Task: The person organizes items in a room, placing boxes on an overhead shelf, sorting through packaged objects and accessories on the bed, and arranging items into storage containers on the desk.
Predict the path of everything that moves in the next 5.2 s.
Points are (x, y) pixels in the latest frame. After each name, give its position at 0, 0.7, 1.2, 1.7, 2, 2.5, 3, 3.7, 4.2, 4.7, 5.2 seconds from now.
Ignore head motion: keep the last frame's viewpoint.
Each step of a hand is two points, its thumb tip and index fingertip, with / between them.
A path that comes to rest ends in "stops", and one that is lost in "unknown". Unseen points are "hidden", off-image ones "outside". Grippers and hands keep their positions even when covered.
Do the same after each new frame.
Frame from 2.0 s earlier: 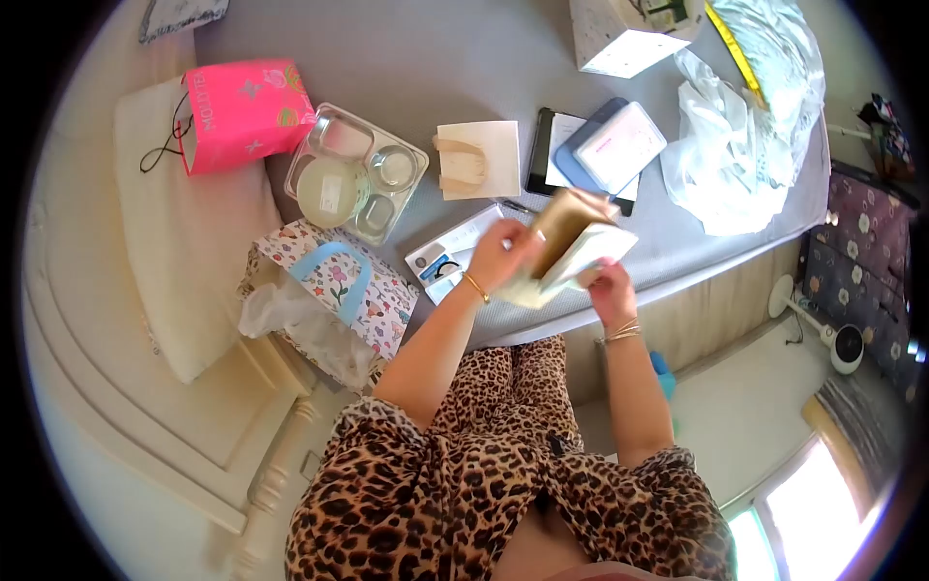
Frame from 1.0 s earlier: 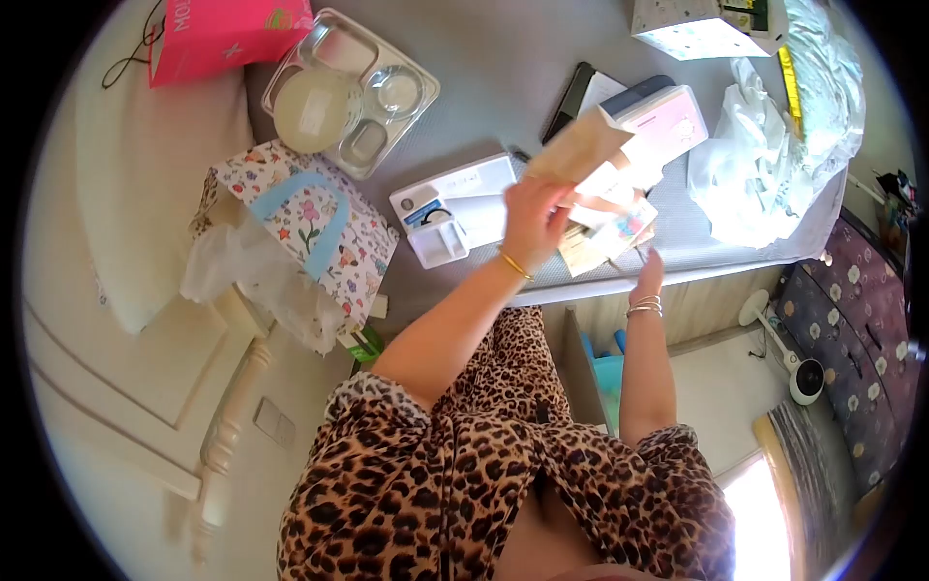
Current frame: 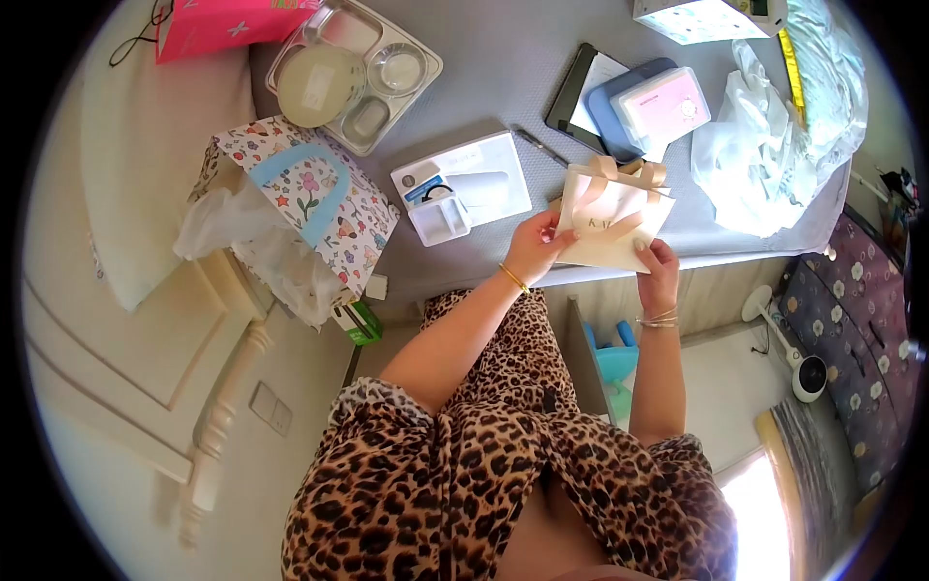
cream paper bag with ribbon handles: (611, 218) (612, 225) (624, 182) stops
small white tray with blue box and hair tie: (436, 208) (436, 208) (437, 196) (507, 220) (544, 219) (570, 203) (592, 195) (628, 184) (638, 186) stops
left hand: (574, 234)/(567, 215) (570, 231)/(559, 220) (464, 204)/(410, 191) (528, 250)/(489, 202) (551, 260)/(517, 195) (578, 251)/(534, 171) (578, 213)/(549, 158) (626, 193)/(607, 147) (584, 188)/(570, 141) (505, 206)/(515, 142) (464, 204)/(426, 182)
right hand: (638, 244)/(640, 235) (632, 239)/(634, 228) (638, 209)/(668, 202) (511, 246)/(513, 217) (553, 218)/(552, 205) (600, 192)/(591, 186) (604, 192)/(620, 170) (662, 175)/(661, 165) (650, 203)/(649, 176) (590, 191)/(590, 173) (510, 170)/(529, 158)

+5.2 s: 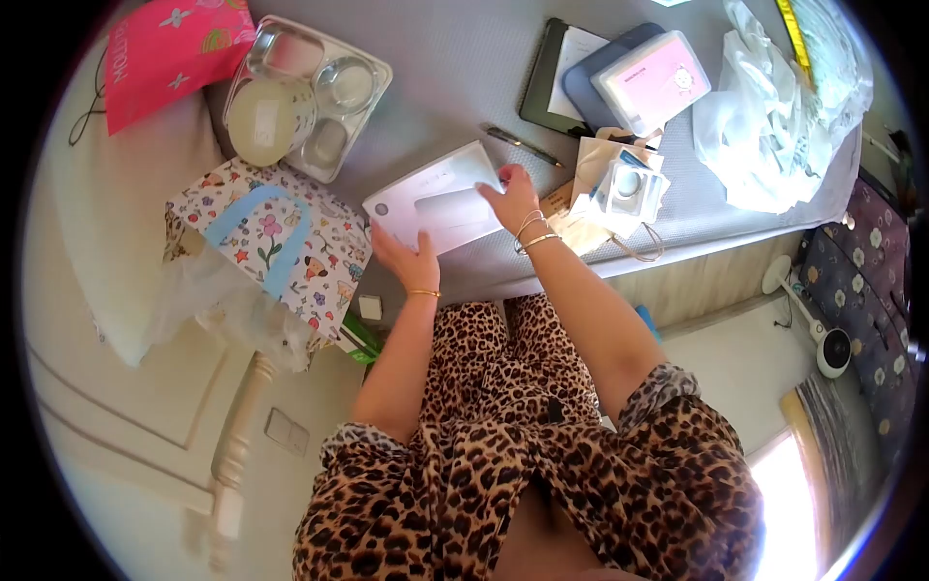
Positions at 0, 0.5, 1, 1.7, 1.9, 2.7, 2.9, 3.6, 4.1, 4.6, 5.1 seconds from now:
flat white mirror box: (436, 203) (493, 211) (604, 380) (729, 562) (775, 542) outside outside outside outside outside outside
left hand: (431, 232)/(386, 214) (376, 274)/(387, 243) unknown
right hand: (478, 187)/(502, 169) (553, 202)/(547, 199) outside/(650, 556) outside outside outside outside outside outside outside outside

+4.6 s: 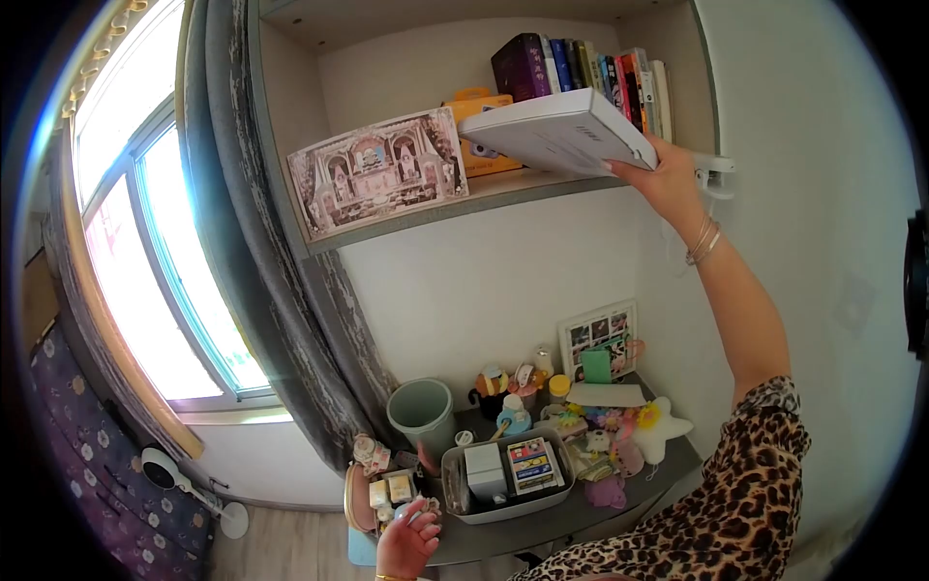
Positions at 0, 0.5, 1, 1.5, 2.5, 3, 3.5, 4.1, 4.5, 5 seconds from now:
flat white mirror box: (559, 135) (558, 95) (691, 90) (572, 437) (763, 324) (712, 134) (535, 73) (545, 110) (535, 106) (536, 116)
left hand: (398, 517)/(422, 499) (395, 516)/(415, 500) (412, 493)/(426, 478) (509, 444)/(485, 403) (590, 119)/(547, 94) (575, 140)/(526, 99) (557, 167)/(556, 144) (518, 129)/(505, 94) (517, 128)/(498, 95) (518, 83)/(495, 64)
right hand: (612, 167)/(623, 149) (607, 125)/(623, 115) (737, 146)/(750, 141) (653, 435)/(651, 399) (779, 353)/(782, 334) (749, 185)/(748, 174) (542, 92)/(568, 91) (545, 99)/(567, 98) (540, 96)/(557, 93) (529, 111)/(558, 132)

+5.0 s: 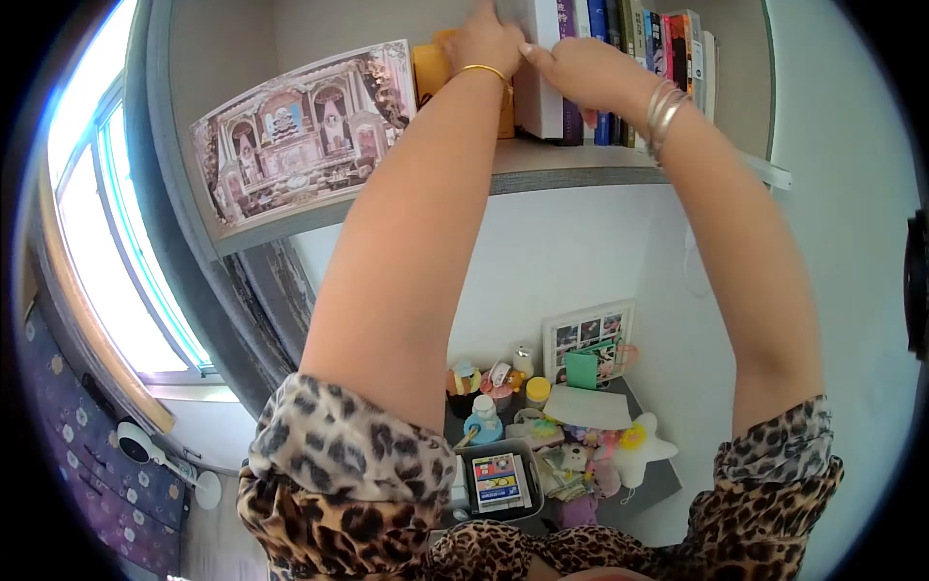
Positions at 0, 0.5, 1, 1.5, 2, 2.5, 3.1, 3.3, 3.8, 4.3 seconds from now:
flat white mirror box: (537, 65) (538, 64) (520, 40) (550, 94) hidden hidden hidden hidden hidden hidden
left hand: (515, 20)/outside (554, 9)/outside (549, 22)/outside (588, 51)/(606, 8) (677, 309)/(719, 241) outside/(411, 572) outside outside outside outside
right hand: (526, 55)/(568, 92) (548, 109)/(553, 115) (556, 115)/(556, 117) (830, 316)/(815, 318) (707, 421)/(704, 426) (571, 474)/(575, 471) (484, 558)/(491, 557) outside outside outside

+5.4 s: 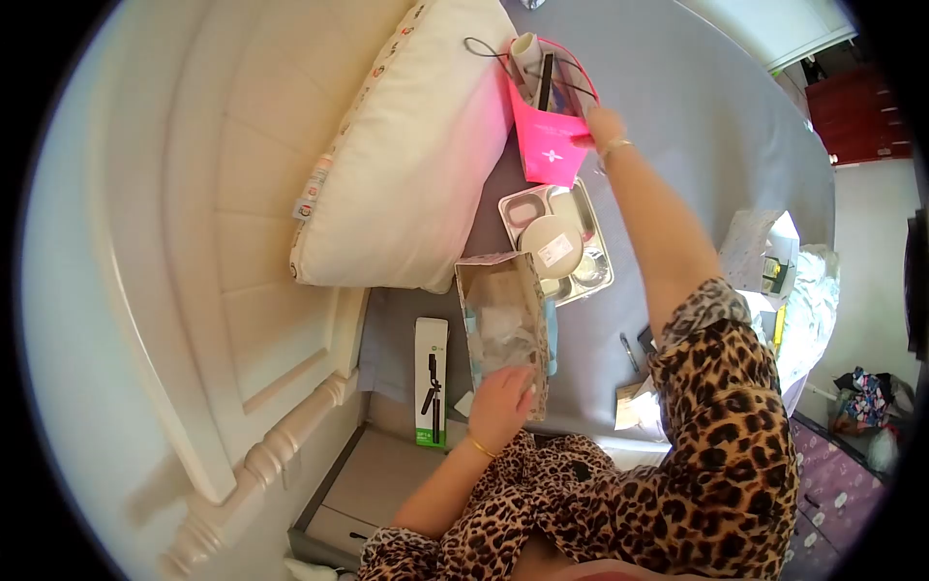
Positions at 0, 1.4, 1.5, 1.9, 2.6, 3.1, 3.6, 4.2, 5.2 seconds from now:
pink gift bag: (552, 116) (649, 446) (643, 440) (637, 438) (632, 427) (661, 423) (666, 423) (656, 423) (613, 469)
left hand: (531, 393)/(531, 369) (644, 465)/(635, 467) (641, 468)/(633, 464) (621, 486)/(618, 467) (642, 481)/(644, 481) (647, 461)/(647, 469) (678, 455)/(676, 461) (691, 454)/(684, 459) (617, 521)/(615, 515)
right hand: (574, 127)/(587, 124) (697, 469)/(698, 461) (681, 475)/(683, 467) (714, 458)/(709, 458) (658, 437)/(672, 423) (678, 440)/(680, 433) (654, 434)/(655, 431) (645, 451)/(641, 434) (766, 520)/(766, 516)

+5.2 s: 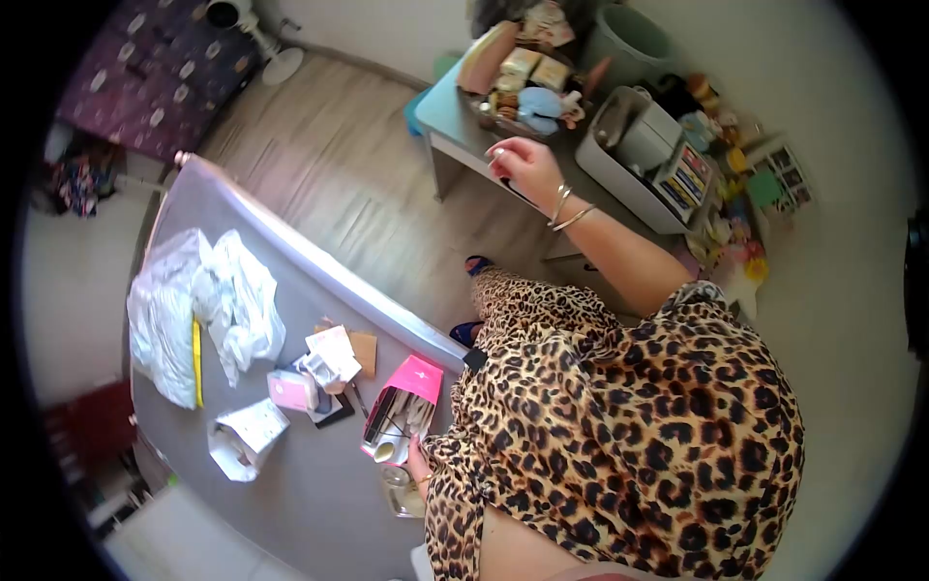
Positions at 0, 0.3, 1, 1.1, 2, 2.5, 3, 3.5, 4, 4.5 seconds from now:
pink gift bag: (402, 411) (429, 391) (522, 293) (522, 292) (504, 397) (548, 358) (519, 358) (521, 357) (529, 358) (551, 350)
small dark stick-shaped item: (517, 190) (649, 100) hidden hidden hidden hidden hidden hidden hidden hidden
white speckled gift bag: (247, 440) (247, 440) (247, 440) (247, 440) (247, 440) (247, 440) (286, 213) (305, 205) stops
small white and black carton: hidden hidden hidden hidden hidden hidden (295, 226) (291, 222) (264, 194) hidden
left hand: (418, 441)/(417, 437) (464, 400)/(463, 397) (549, 312)/(547, 313) (550, 309)/(548, 311) (551, 455)/(539, 447) (551, 445)/(539, 435) (578, 423)/(568, 420) (597, 399)/(590, 400) (590, 398)/(585, 397) (568, 442)/(580, 437)
right hand: (496, 158)/(488, 161) (653, 93)/(644, 93) (782, 140)/(778, 148) (780, 149)/(776, 157) (628, 288)/(620, 285) (567, 268)/(559, 255) (334, 234)/(315, 227) (308, 234)/(307, 223) (258, 175)/(262, 171) (392, 209)/(387, 201)

